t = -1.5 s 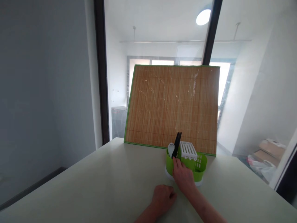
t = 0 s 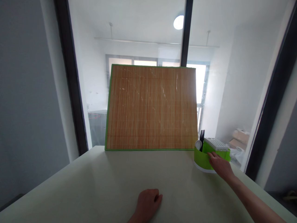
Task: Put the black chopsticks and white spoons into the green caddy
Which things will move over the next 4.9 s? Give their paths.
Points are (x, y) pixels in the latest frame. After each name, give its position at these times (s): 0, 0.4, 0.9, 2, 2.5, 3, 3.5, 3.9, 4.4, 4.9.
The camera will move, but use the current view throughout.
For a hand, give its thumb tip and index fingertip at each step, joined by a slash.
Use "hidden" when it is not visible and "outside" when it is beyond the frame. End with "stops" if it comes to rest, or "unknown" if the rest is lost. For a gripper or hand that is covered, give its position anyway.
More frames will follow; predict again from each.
green utensil caddy: (212, 157) (212, 157) (212, 157) (212, 157) (214, 157) (210, 159) (187, 173) (175, 181) (172, 184) (170, 185)
bunch of white spoons: (199, 146) (199, 145) (199, 145) (199, 145) (199, 144) (195, 146) (170, 155) (156, 162) (153, 166) (153, 164)
bunch of black chopsticks: (202, 141) (202, 140) (202, 140) (202, 140) (203, 140) (198, 142) (175, 152) (162, 159) (159, 162) (158, 161)
left hand: (159, 195)/(157, 202) (160, 195)/(157, 202) (160, 195)/(156, 202) (186, 177)/(186, 171) (207, 163)/(204, 152) (201, 159)/(199, 156) (174, 171)/(171, 168) (158, 181)/(155, 179) (155, 187)/(152, 184) (152, 166)/(149, 161)
right hand: (212, 158)/(208, 154) (190, 191)/(184, 186) (176, 206)/(178, 208) (175, 206)/(175, 207) (173, 205)/(172, 205) (174, 205)/(175, 206) (176, 209)/(177, 212) (176, 211)/(178, 217) (175, 215)/(178, 220) (175, 217)/(178, 222)

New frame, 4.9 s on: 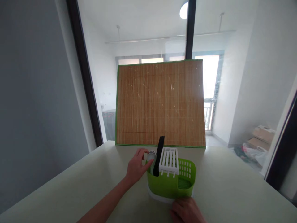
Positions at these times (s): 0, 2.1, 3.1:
bunch of white spoons: (151, 158) hidden (99, 183)

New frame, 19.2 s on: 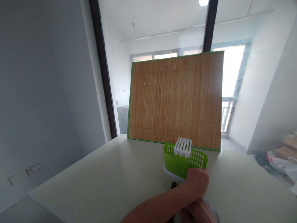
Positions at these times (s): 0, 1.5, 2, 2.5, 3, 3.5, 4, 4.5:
pair of black chopsticks: hidden (167, 196) (167, 196) (167, 196) (165, 197) (161, 188) (167, 174) (175, 174)
left hand: (206, 179)/(206, 175) (171, 157)/(167, 149) (176, 162)/(171, 158) (167, 183)/(165, 177) (160, 212)/(161, 205) (151, 197)/(153, 194) (168, 176)/(170, 174) (176, 180)/(176, 179)

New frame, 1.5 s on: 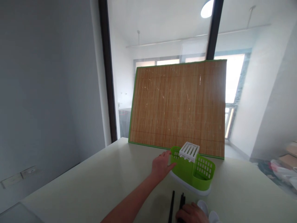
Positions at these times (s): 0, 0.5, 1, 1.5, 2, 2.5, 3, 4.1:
pair of black chopsticks: (172, 207) (172, 207) (172, 207) (169, 207) (164, 198) (172, 182) (179, 183) (169, 166)
left hand: (175, 164)/(171, 155) (180, 170)/(174, 165) (171, 192)/(169, 186) outside/(164, 217) (154, 207)/(156, 204) (173, 185)/(175, 182) (181, 190)/(182, 188) (170, 163)/(171, 160)

